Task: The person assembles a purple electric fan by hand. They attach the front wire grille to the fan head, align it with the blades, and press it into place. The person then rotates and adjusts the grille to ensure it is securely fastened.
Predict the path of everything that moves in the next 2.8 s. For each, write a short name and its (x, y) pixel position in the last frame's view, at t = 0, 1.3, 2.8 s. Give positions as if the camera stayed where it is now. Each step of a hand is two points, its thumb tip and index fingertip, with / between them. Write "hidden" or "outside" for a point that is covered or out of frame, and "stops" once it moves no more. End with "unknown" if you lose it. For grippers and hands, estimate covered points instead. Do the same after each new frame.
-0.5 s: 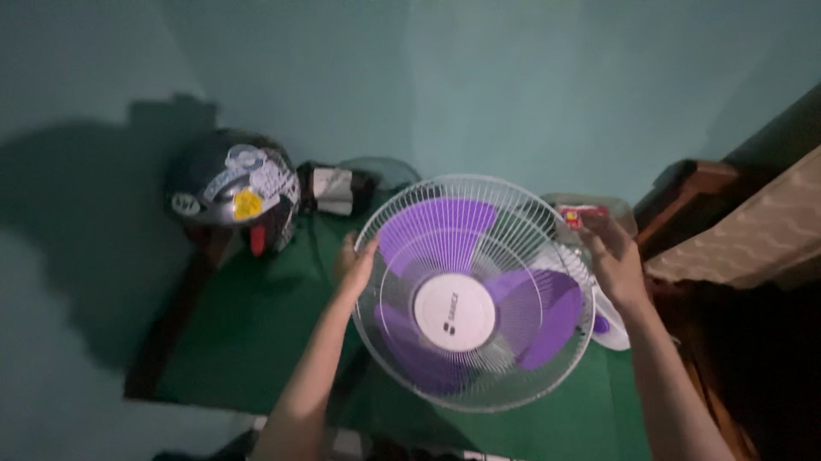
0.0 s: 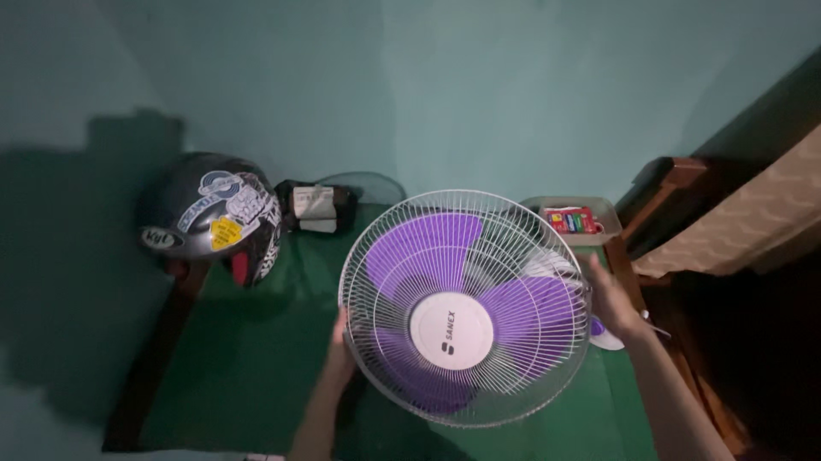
purple and white electric fan: (462, 318) (465, 258) (446, 302)
left hand: (341, 310)/(366, 308) (362, 220)/(355, 230) (347, 272)/(328, 246)
right hand: (591, 260)/(565, 259) (562, 254)/(555, 242) (624, 225)/(634, 179)

